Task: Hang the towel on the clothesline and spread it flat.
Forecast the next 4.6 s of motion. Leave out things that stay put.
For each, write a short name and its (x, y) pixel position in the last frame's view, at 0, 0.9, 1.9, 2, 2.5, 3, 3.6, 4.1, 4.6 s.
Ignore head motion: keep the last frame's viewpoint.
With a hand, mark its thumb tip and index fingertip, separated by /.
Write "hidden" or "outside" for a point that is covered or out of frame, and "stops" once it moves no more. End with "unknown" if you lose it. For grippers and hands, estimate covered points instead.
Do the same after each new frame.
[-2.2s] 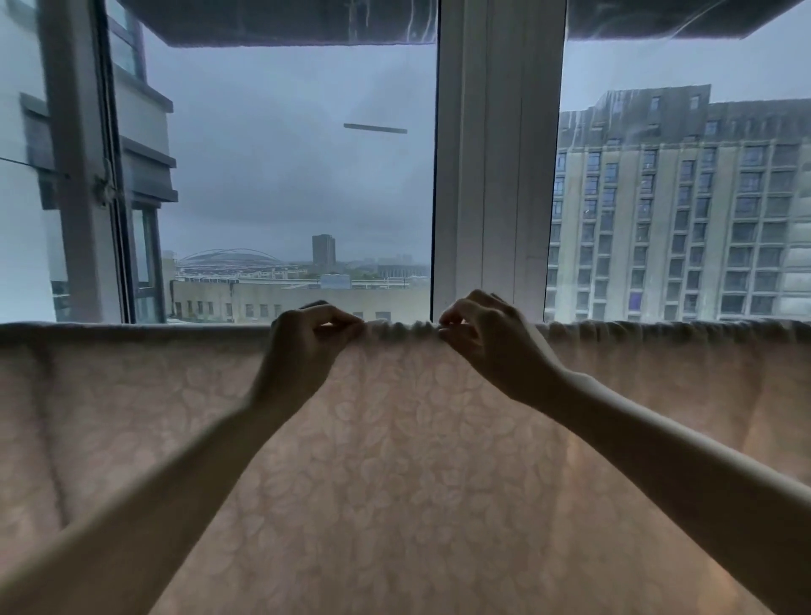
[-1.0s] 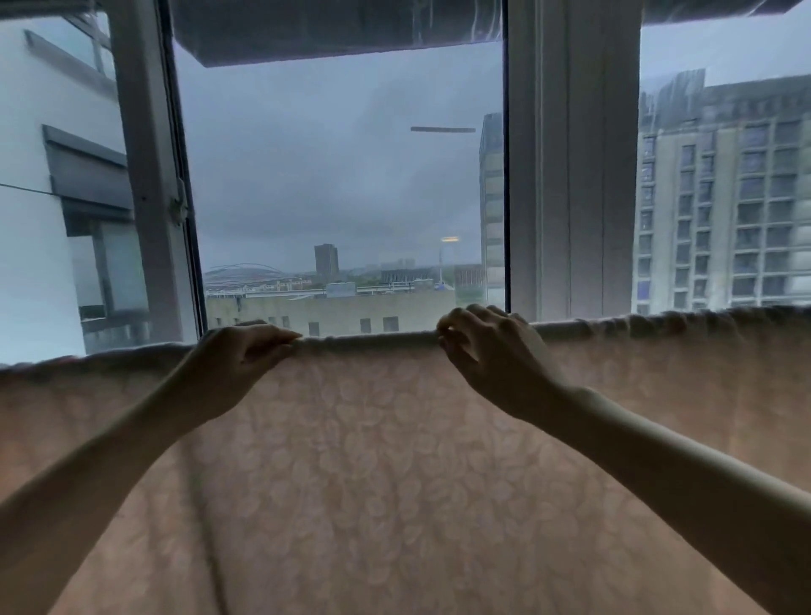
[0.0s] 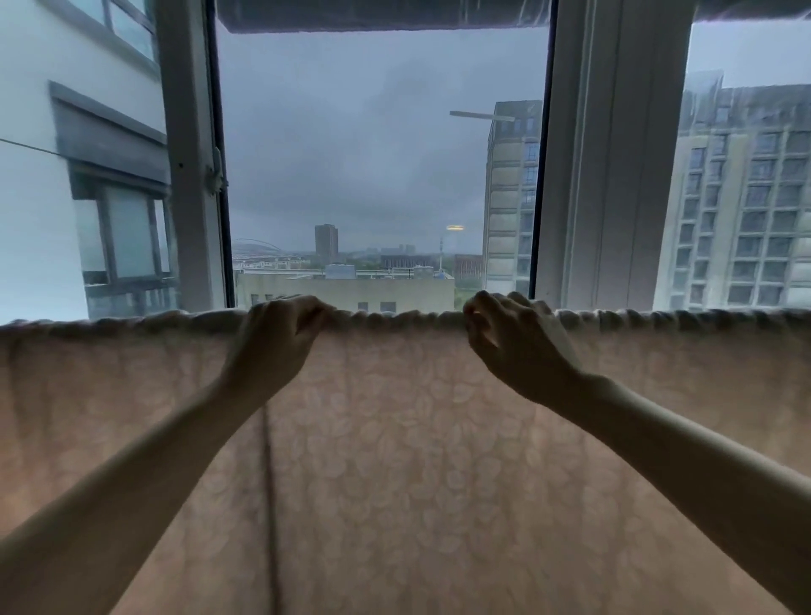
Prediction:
pink leaf-patterned towel: (412, 467) (359, 454) (243, 444) (250, 444) (255, 447) (234, 450) (164, 462) (112, 465) (52, 479)
left hand: (328, 309)/(332, 309) (304, 329)/(307, 321) (196, 340)/(198, 336) (189, 338)/(194, 337) (74, 329)/(86, 323) outside outside outside outside
right hand: (469, 320)/(473, 316) (426, 329)/(422, 313) (328, 304)/(329, 314) (340, 313)/(341, 319) (265, 315)/(276, 315) (207, 305)/(213, 308) (169, 306)/(190, 309) (114, 305)/(123, 310) (17, 311)/(24, 320)

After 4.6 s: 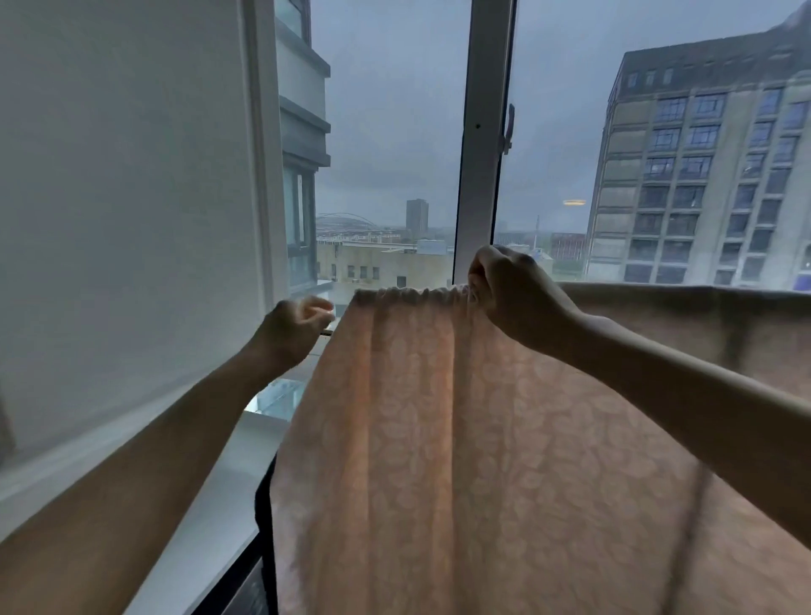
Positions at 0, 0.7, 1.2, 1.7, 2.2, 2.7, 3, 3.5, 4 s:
pink leaf-patterned towel: (539, 454) (504, 435) (550, 439) (497, 444) (515, 429) (501, 429) (527, 428) (608, 463) (611, 469)
left hand: (333, 314)/(334, 311) (267, 287)/(277, 293) (364, 314)/(368, 320) (326, 358)/(323, 347) (350, 335)/(349, 339) (299, 296)/(304, 295) (304, 289)/(314, 288) (377, 305)/(380, 299) (357, 279)/(373, 274)
right hand: (469, 273)/(476, 283) (459, 255)/(465, 265) (501, 287)/(501, 287) (431, 284)/(434, 288) (466, 279)/(467, 286) (464, 285)/(465, 288) (485, 264)/(486, 270) (606, 288)/(606, 291) (619, 286)/(624, 289)

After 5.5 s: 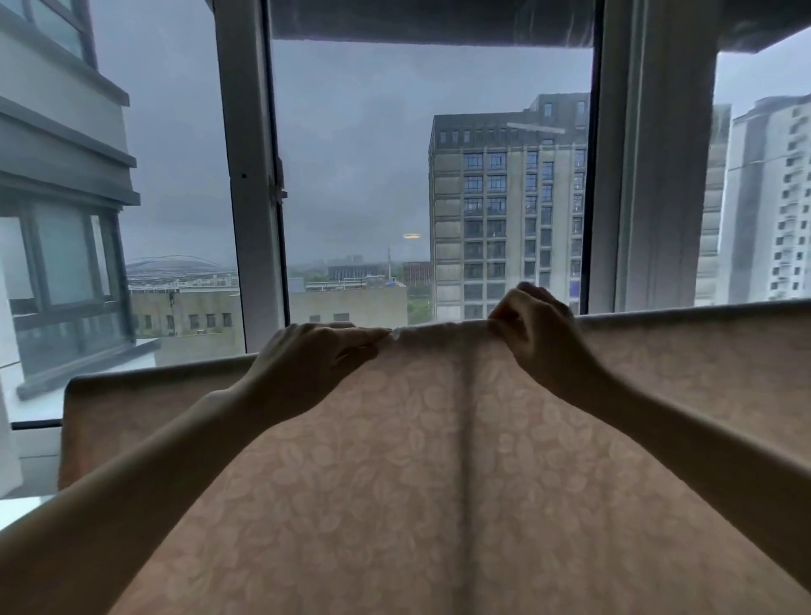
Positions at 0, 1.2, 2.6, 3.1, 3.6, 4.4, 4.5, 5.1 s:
pink leaf-patterned towel: (444, 467) (536, 445) (633, 426) (672, 428) (688, 428) (752, 417) (754, 418) (762, 415)
left hand: (380, 343)/(395, 325) (502, 324)/(492, 312) (563, 343)/(603, 308) (615, 325)/(635, 309) (600, 336)/(626, 308) (696, 321)/(700, 303) (692, 323)/(699, 301) (708, 318)/(716, 296)
right hand: (489, 323)/(494, 322) (590, 301)/(588, 301) (672, 302)/(673, 306) (715, 307)/(705, 300) (729, 308)/(718, 303) (769, 301)/(756, 291) (777, 303)/(760, 294) (805, 285)/(796, 288)

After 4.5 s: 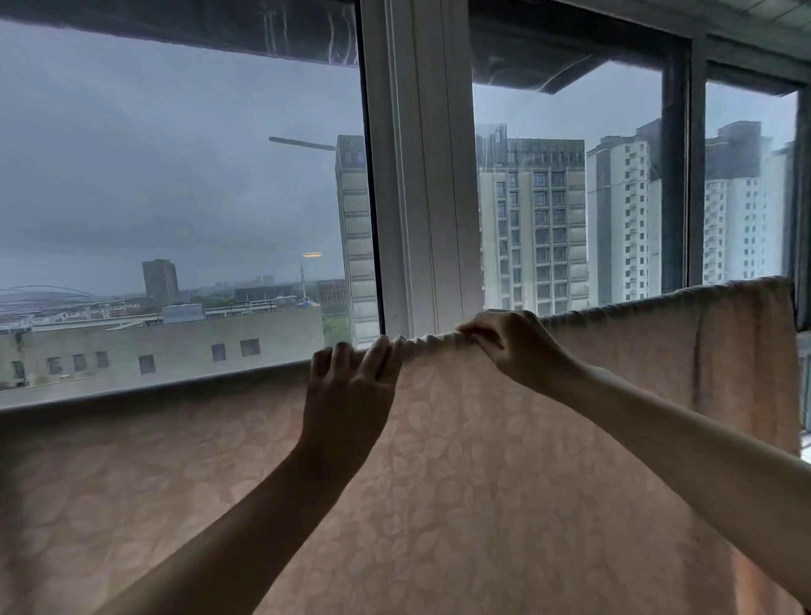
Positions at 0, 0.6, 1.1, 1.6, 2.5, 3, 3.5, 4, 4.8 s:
pink leaf-patterned towel: (437, 472) (445, 467) (470, 456) (467, 457) (544, 440) (554, 445) (560, 432) (567, 432) (601, 425)
left hand: (367, 368)/(390, 339) (386, 360)/(403, 333) (443, 345)/(452, 328) (438, 354)/(451, 324) (504, 343)/(510, 313) (510, 343)/(508, 314) (502, 343)/(506, 314) (535, 338)/(528, 315) (563, 328)/(579, 306)
right hand: (468, 334)/(457, 324) (493, 313)/(490, 316) (520, 324)/(502, 316) (527, 319)/(525, 320) (573, 309)/(568, 312) (577, 318)/(579, 317) (584, 307)/(583, 311) (601, 298)/(600, 302) (648, 303)/(643, 302)

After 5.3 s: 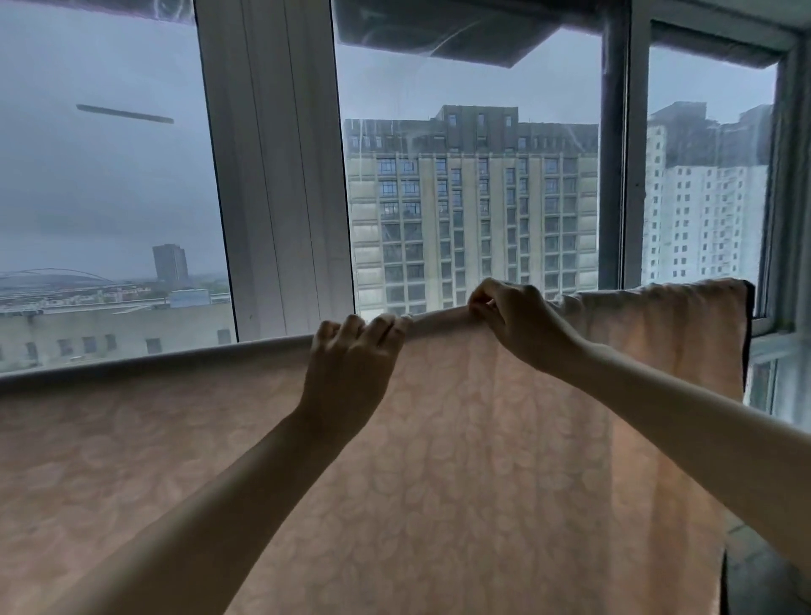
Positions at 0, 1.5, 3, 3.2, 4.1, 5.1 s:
pink leaf-patterned towel: (399, 463) (441, 444) (520, 423) (521, 425) (526, 413) (569, 408)
left hand: (385, 341)/(399, 313) (471, 325)/(484, 306) (525, 315)/(540, 294) (521, 314)/(531, 294) (546, 308)/(547, 293) (615, 292)/(594, 289)
right hand: (472, 305)/(471, 304) (538, 296)/(536, 299) (606, 285)/(598, 283) (622, 299)/(616, 289) (638, 276)/(637, 280) (663, 288)/(656, 284)

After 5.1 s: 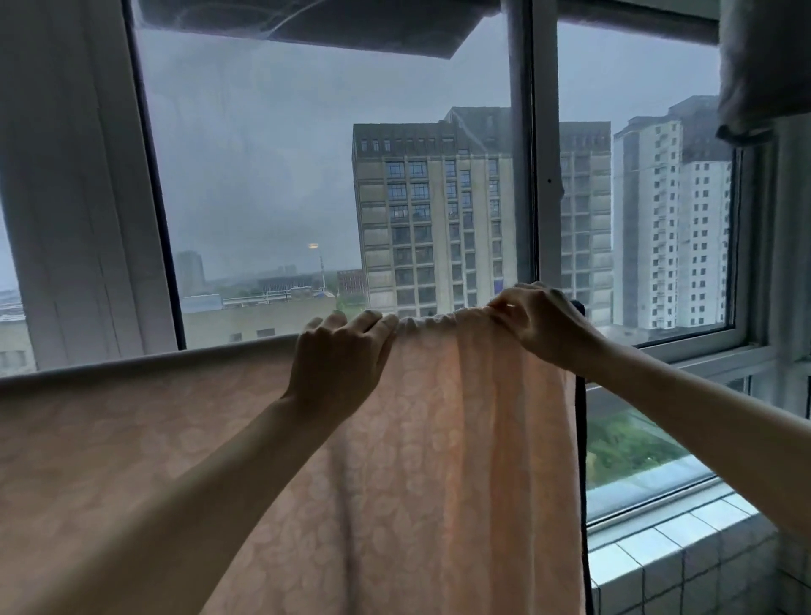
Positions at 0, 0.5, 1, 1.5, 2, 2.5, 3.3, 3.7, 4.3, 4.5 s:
pink leaf-patterned towel: (329, 482) (367, 474) (396, 458) (410, 457) (405, 450) (401, 455) (390, 459) (435, 447) (504, 445) (519, 431)
left hand: (395, 325)/(388, 318) (406, 333)/(408, 317) (451, 322)/(437, 314) (448, 320)/(434, 314) (442, 320)/(428, 314) (441, 319)/(429, 315) (433, 315)/(423, 323) (487, 318)/(475, 308) (500, 286)/(494, 292) (490, 271)/(480, 275)
right hand: (493, 315)/(489, 309) (548, 292)/(539, 293) (561, 308)/(557, 311) (606, 285)/(600, 288) (535, 307)/(532, 301) (550, 300)/(542, 297) (554, 302)/(540, 301) (553, 338)/(550, 329) (580, 297)/(575, 308) (568, 270)/(571, 280)

